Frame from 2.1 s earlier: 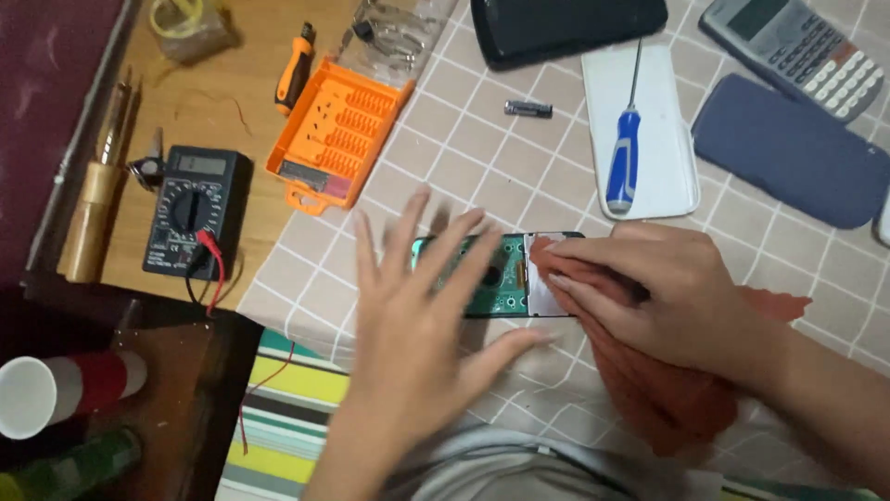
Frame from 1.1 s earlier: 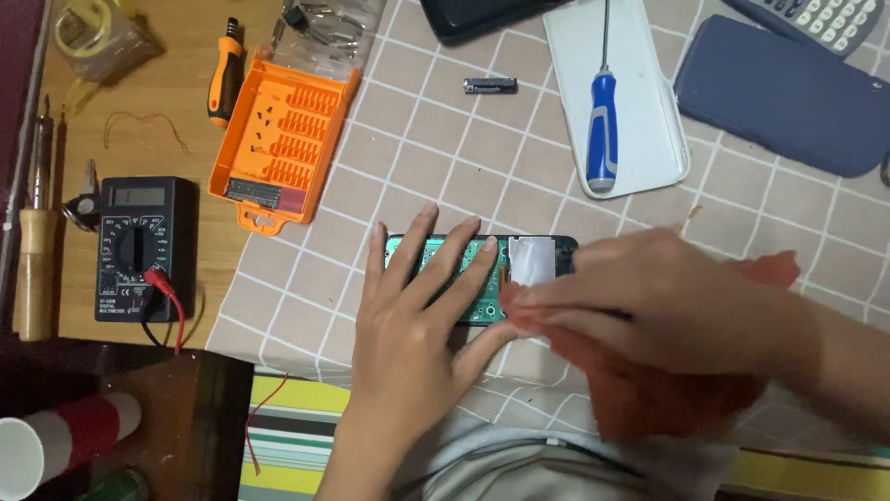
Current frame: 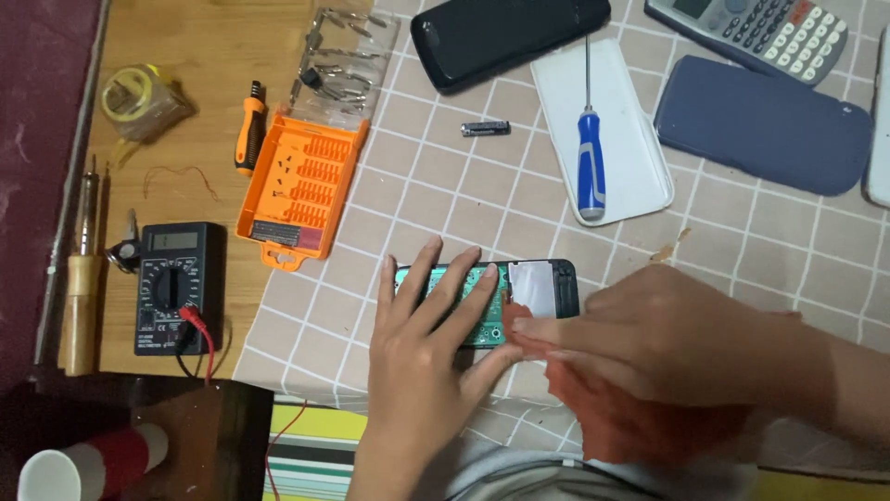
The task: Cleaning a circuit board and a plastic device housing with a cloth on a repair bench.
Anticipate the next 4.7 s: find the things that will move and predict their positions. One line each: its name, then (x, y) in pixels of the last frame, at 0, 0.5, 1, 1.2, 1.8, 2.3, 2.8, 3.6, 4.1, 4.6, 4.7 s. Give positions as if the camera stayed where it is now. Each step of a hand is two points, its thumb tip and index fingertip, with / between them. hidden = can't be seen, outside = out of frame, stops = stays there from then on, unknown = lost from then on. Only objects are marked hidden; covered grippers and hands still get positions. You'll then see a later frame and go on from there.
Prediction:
rust-red cloth: (640, 404) (615, 442) (586, 448) (594, 432) (574, 437) (587, 422) (705, 348) (747, 367) (698, 399) (717, 410) (717, 410)
black calculator front housing: (485, 303) (481, 306) (479, 307) (480, 308) (478, 304) (485, 309) (493, 305) (510, 295) (502, 294) stops
left hand: (528, 343)/(497, 274) (531, 348)/(494, 277) (525, 348)/(493, 274) (524, 349)/(493, 276) (523, 339)/(486, 268) (527, 352)/(433, 237) (525, 341)/(447, 252) (540, 325)/(456, 239) (515, 330)/(453, 244) (526, 327)/(455, 231) (523, 330)/(458, 229)
right hand: (566, 337)/(517, 316) (560, 340)/(516, 308) (550, 374)/(520, 306) (547, 367)/(523, 294) (536, 348)/(516, 297) (619, 357)/(590, 325) (870, 279)/(854, 274) (863, 272)/(845, 279) (625, 335)/(653, 255) (520, 332)/(490, 238) (523, 336)/(494, 238)

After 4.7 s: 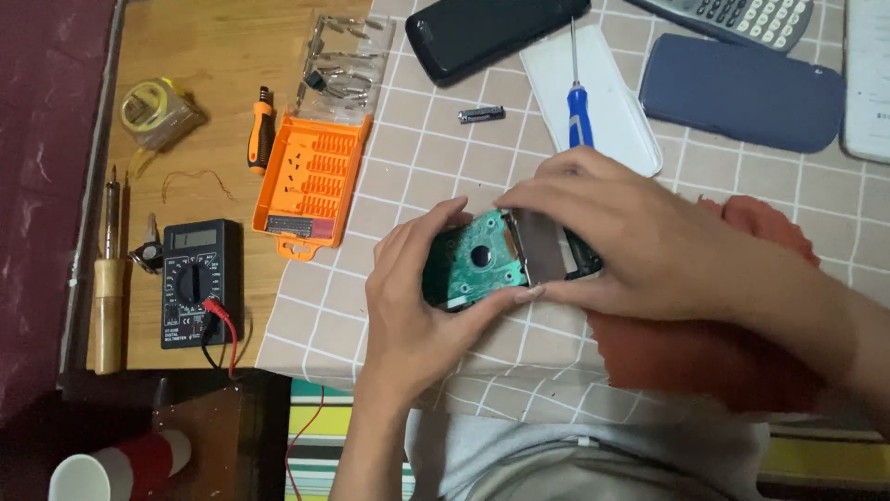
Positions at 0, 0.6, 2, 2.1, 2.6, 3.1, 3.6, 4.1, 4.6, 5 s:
rust-red cloth: (702, 341) (702, 341) (702, 341) (702, 341) (702, 341) (702, 341) (702, 341) (778, 357) (528, 241) (532, 257)
green circuit board with display: (481, 259) (512, 229) (673, 235) (657, 236) (606, 281) (527, 268) (533, 267) (526, 265) (474, 270) (457, 295)
black calculator front housing: (506, 260) (508, 264) (517, 258) (521, 257) (515, 260) (496, 268) (504, 268) (504, 262) (462, 281) (463, 280)
left hand: (529, 293)/(461, 201) (514, 298)/(465, 194) (532, 302)/(526, 232) (528, 298)/(527, 234) (531, 309)/(517, 231) (530, 314)/(497, 224) (532, 308)/(497, 222) (534, 304)/(496, 226) (523, 301)/(490, 228) (494, 295)/(490, 225)
right hand: (529, 300)/(495, 208) (537, 238)/(508, 172) (725, 245)/(704, 171) (702, 255)/(692, 180) (629, 284)/(593, 211) (585, 315)/(554, 232) (621, 309)/(607, 221) (698, 362)/(714, 365) (542, 316)/(543, 261) (510, 332)/(481, 287)

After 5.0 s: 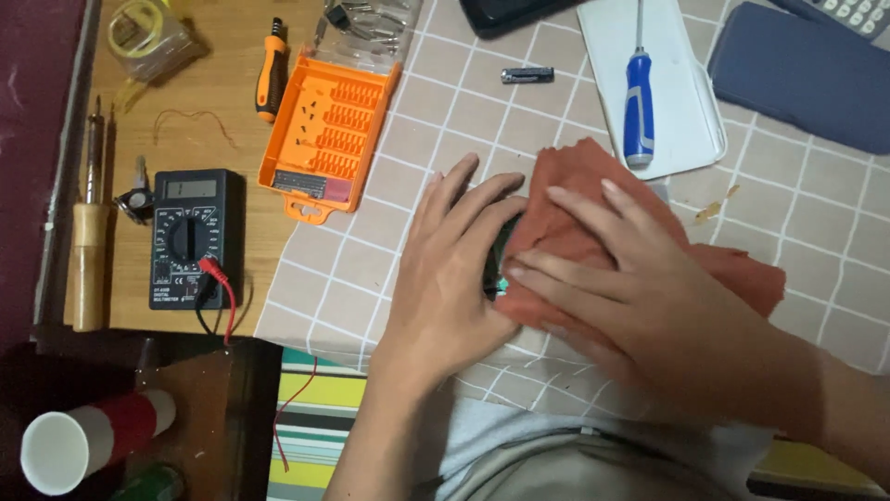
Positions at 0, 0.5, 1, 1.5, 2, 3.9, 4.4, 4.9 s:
rust-red cloth: (605, 244) (637, 236) (656, 222) outside outside hidden hidden outside
green circuit board with display: (501, 278) (526, 244) (541, 236) (568, 239) (596, 226) (693, 231) stops
black calculator front housing: (495, 260) (502, 252) (512, 243) (553, 245) (591, 234) hidden hidden hidden
left hand: (527, 279)/(532, 201) (546, 275)/(536, 201) (554, 276)/(538, 197) (591, 281)/(559, 188) (589, 276)/(535, 148) unknown
right hand: (546, 322)/(517, 270) (554, 321)/(547, 258) (556, 313)/(568, 245) (811, 278)/(736, 245) outside unknown

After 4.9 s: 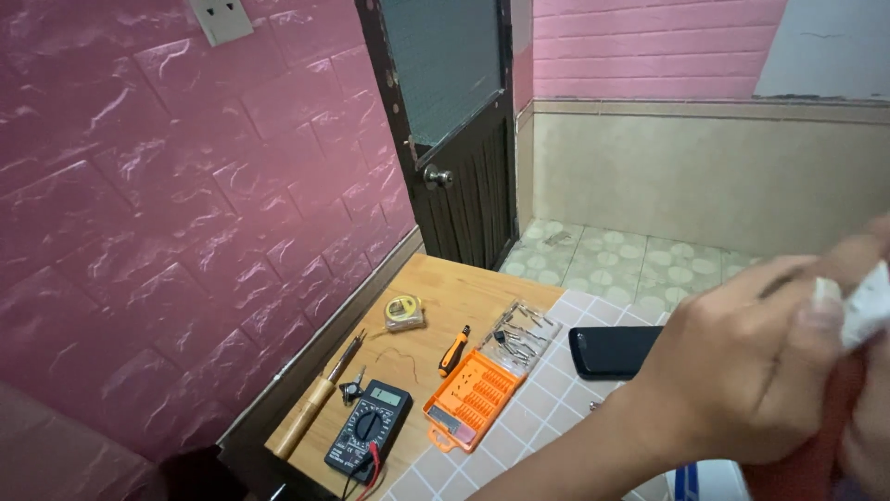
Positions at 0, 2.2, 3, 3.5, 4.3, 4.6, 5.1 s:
rust-red cloth: (820, 452) hidden (761, 346) (736, 326) (746, 327) (743, 314) (726, 318)
white ribbed plastic back cover: (865, 306) (669, 304) (714, 325) (681, 312) (701, 327) (697, 321) (685, 308)
left hand: (828, 302)/(889, 231) (657, 208)/(751, 254) (706, 222)/(682, 289) (695, 221)/(719, 290) (719, 231)/(717, 304) (708, 227)/(755, 274) (681, 217)/(675, 286)

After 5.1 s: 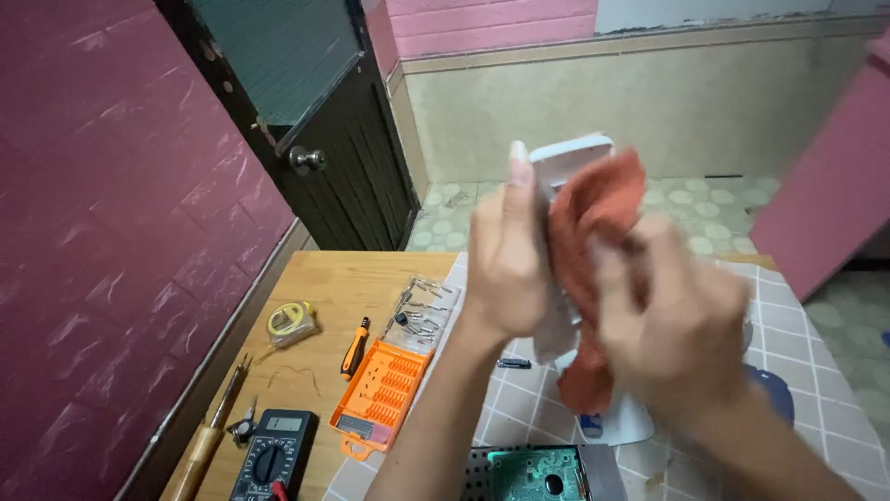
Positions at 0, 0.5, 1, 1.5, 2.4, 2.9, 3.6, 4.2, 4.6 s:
rust-red cloth: (587, 257) (569, 247) (576, 257) (567, 266) (570, 281) (533, 327) (560, 340) (592, 358) (583, 361)
white ribbed plastic back cover: (563, 248) (550, 237) (551, 242) (544, 235) (534, 229) (532, 219) (541, 227) (543, 225) (517, 218)
left hand: (518, 163)/(530, 239) (497, 159)/(533, 225) (485, 156)/(512, 198) (489, 176)/(543, 149) (471, 168)/(548, 152) (460, 162)/(555, 143) (475, 163)/(555, 139) (480, 165)/(564, 161) (462, 166)/(556, 162)
right hand: (601, 253)/(609, 241) (572, 277)/(588, 277) (573, 275)/(587, 275) (577, 272)/(582, 268) (575, 285)/(583, 278) (554, 317)/(556, 310) (547, 276)/(563, 277) (579, 260)/(591, 265) (562, 268)/(573, 271)

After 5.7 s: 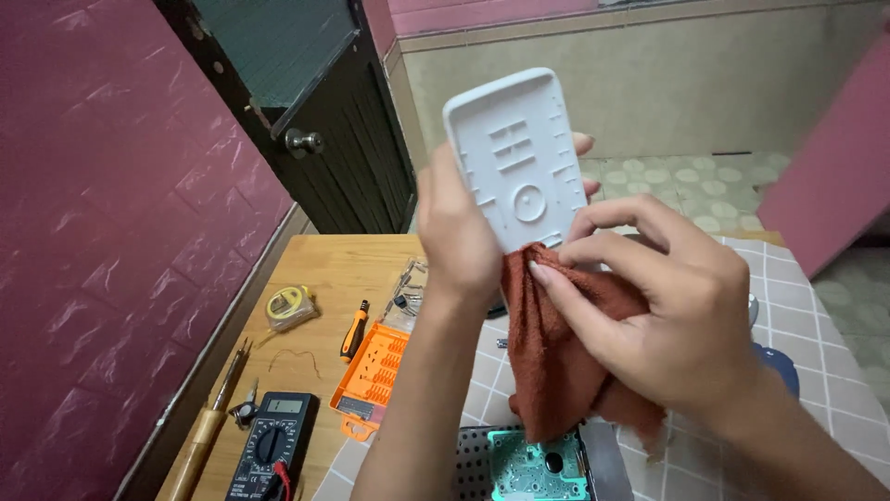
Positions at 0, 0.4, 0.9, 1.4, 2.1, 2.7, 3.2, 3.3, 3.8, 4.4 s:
rust-red cloth: (563, 348) (569, 358) (591, 359) (577, 370) (591, 363) (582, 356) (581, 372) (597, 367) (573, 348) (578, 348)
white ribbed plastic back cover: (526, 196) (524, 196) (511, 197) (522, 203) (512, 201) (518, 201) (561, 212) (547, 208) (558, 214) (535, 207)
left hand: (466, 142)/(556, 130) (461, 142)/(553, 127) (460, 139)/(542, 121) (480, 138)/(559, 136) (481, 136)/(556, 136) (484, 140)/(548, 143) (499, 127)/(594, 144) (498, 127)/(593, 145) (509, 144)/(593, 144) (489, 141)/(573, 139)
right hand: (543, 255)/(563, 251) (547, 280)/(571, 271) (556, 299)/(585, 288) (545, 305)/(588, 279) (571, 283)/(594, 215) (580, 283)/(630, 157) (574, 299)/(666, 119) (586, 288)/(689, 105) (578, 281)/(690, 89) (574, 287)/(672, 105)

